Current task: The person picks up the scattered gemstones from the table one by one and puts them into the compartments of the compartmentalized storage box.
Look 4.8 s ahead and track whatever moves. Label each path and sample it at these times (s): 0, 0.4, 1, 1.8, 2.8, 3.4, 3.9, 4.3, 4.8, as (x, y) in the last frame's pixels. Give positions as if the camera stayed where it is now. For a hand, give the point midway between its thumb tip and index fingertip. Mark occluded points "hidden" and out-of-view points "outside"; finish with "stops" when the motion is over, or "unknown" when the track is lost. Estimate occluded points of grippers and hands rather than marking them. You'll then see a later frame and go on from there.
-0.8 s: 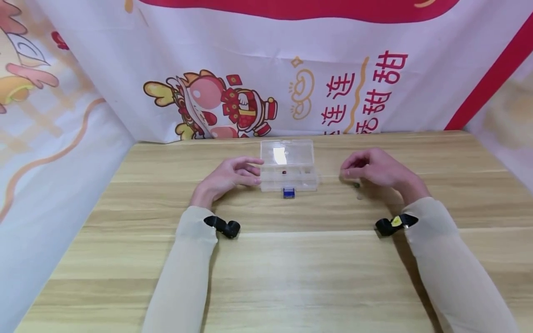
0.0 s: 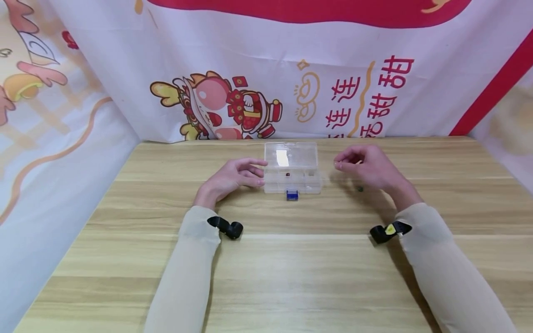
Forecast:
clear gemstone: (336, 164) (329, 164) (320, 168) (304, 177) hidden hidden hidden hidden hidden
right hand: (330, 164) (325, 165) (317, 168) (301, 178) (307, 172) (334, 173) (351, 181) (354, 188) (353, 189)

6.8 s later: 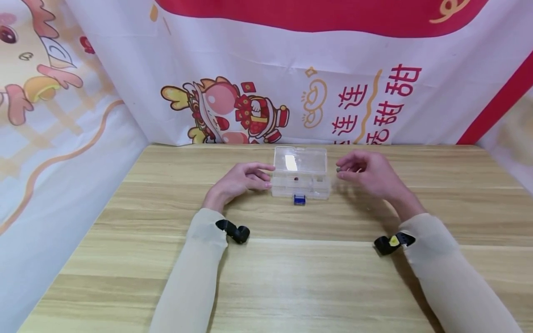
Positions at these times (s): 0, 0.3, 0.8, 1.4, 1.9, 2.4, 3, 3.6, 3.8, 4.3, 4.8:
green gemstone: (339, 170) (331, 171) (320, 171) (309, 174) (303, 178) (300, 184) (297, 187) (291, 189) stops
right hand: (333, 171) (327, 172) (316, 172) (305, 176) (300, 180) (297, 187) (294, 187) (305, 182) (315, 183) (351, 197) (363, 206)

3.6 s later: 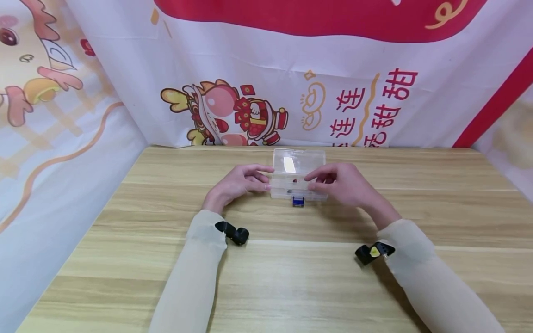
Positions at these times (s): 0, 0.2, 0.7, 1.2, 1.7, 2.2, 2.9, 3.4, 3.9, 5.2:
pale amber gemstone: (367, 209) (367, 209) (367, 209) (367, 209) (363, 206) (349, 198) (336, 187) (330, 186) (322, 180) (289, 168)
right hand: (303, 184) (314, 185) (349, 198) (361, 208) (358, 206) (346, 201) (333, 189) (327, 187) (320, 181) (285, 170)

